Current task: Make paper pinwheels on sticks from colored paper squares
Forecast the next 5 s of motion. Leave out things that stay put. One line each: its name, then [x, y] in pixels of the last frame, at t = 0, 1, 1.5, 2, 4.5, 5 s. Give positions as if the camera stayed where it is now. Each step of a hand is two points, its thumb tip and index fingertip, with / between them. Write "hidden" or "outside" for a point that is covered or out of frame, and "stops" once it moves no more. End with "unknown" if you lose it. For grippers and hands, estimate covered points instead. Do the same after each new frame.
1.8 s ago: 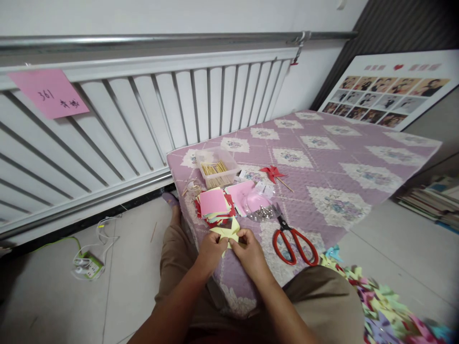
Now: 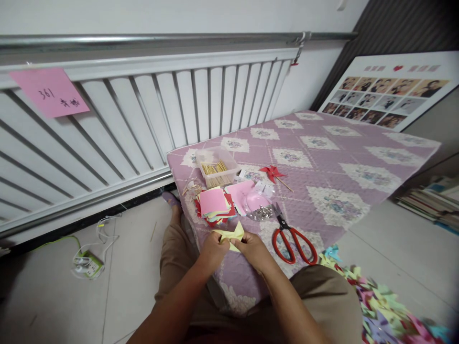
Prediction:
left hand: [227, 241]/[227, 244] [230, 241]/[233, 241] [231, 237]/[230, 240] [230, 229]/[230, 230] unknown
right hand: [229, 239]/[226, 237] [230, 238]/[228, 237] [248, 224]/[244, 232] [252, 227]/[251, 229] unknown

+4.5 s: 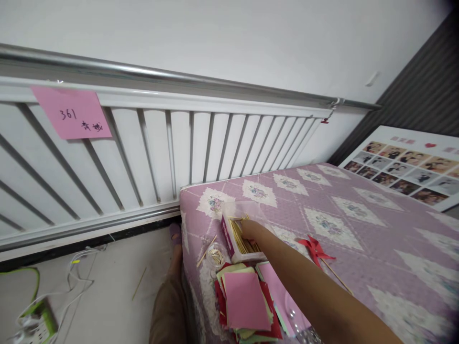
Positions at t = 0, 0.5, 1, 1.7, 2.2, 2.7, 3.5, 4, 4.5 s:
thin wooden stick: hidden hidden [237, 218] [304, 303] outside outside outside outside outside

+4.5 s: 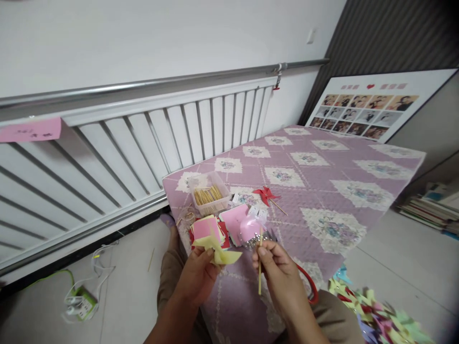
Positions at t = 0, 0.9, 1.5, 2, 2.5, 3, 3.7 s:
yellow paper pinwheel: [217, 252] [217, 269] [215, 271] [213, 270] [211, 270] [210, 271] [220, 261]
thin wooden stick: [260, 269] [222, 270] [219, 268] [215, 267] [213, 268] [213, 268] hidden
left hand: [214, 247]/[215, 235] [215, 264]/[215, 264] [211, 265]/[210, 267] [208, 263]/[207, 267] [207, 263]/[206, 267] [209, 264]/[204, 268] [215, 255]/[214, 250]
right hand: [257, 246]/[255, 249] [222, 270]/[224, 282] [218, 273]/[220, 283] [216, 269]/[218, 282] [215, 270]/[216, 282] [215, 274]/[216, 284] [221, 268]/[221, 278]

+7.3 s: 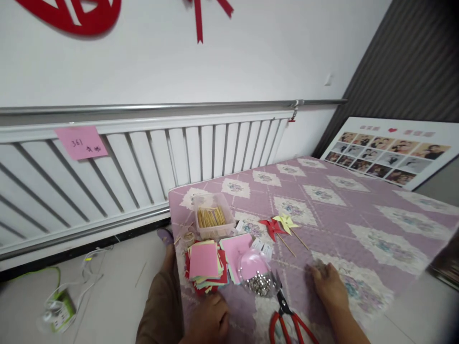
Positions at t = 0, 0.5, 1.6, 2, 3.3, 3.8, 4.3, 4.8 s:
pink paper square: [203, 260] [203, 260] [203, 260] [203, 260] [203, 260] [204, 252] [195, 245] [219, 303]
left hand: [222, 318]/[228, 318] [219, 317]/[225, 319] [203, 273]/[206, 268] [203, 273]/[205, 268] [201, 267]/[207, 264] [198, 256]/[203, 256] [190, 246]/[192, 244] [212, 294]/[214, 290]
right hand: [314, 265]/[326, 263] [239, 321]/[238, 303] [223, 331]/[216, 324] [223, 330]/[216, 324] [223, 330]/[216, 324] [223, 330]/[216, 324] [224, 329]/[217, 323] [242, 317]/[232, 307]

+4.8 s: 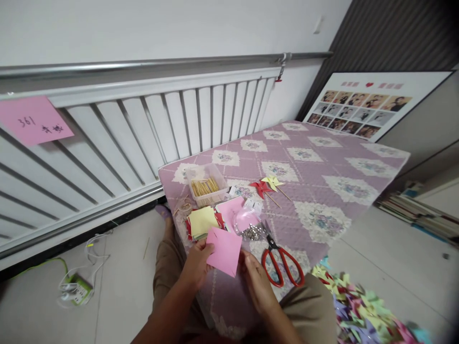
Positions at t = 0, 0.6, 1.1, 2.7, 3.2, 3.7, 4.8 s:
pink paper square: [224, 250] [232, 257] [222, 254] [205, 235] [213, 239] [213, 240] [206, 236]
red-handled scissors: [278, 257] [278, 257] [276, 257] hidden hidden [236, 295] [237, 297]
left hand: [217, 245]/[218, 242] [226, 259]/[229, 254] [217, 253]/[215, 245] [201, 236]/[203, 231] [206, 240]/[207, 236] [208, 239]/[210, 237] [199, 237]/[200, 231]
right hand: [244, 256]/[234, 252] [239, 260]/[235, 258] [277, 267]/[276, 256] unknown

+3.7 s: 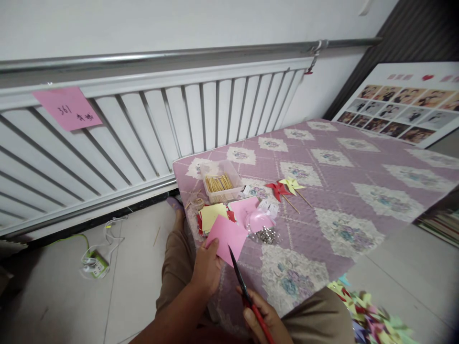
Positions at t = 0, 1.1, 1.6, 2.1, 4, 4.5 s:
pink paper square: [226, 239] [219, 234] [239, 248] [240, 266] [224, 237] [224, 237]
red-handled scissors: [247, 297] [248, 300] [258, 279] [267, 280] [246, 295] [245, 295]
left hand: [221, 237]/[222, 235] [211, 233]/[212, 228] unknown
right hand: [243, 306]/[235, 287] [250, 319]/[239, 289] [242, 269]/[247, 254] [249, 277]/[247, 256] [245, 306]/[236, 286] [240, 308]/[232, 287]

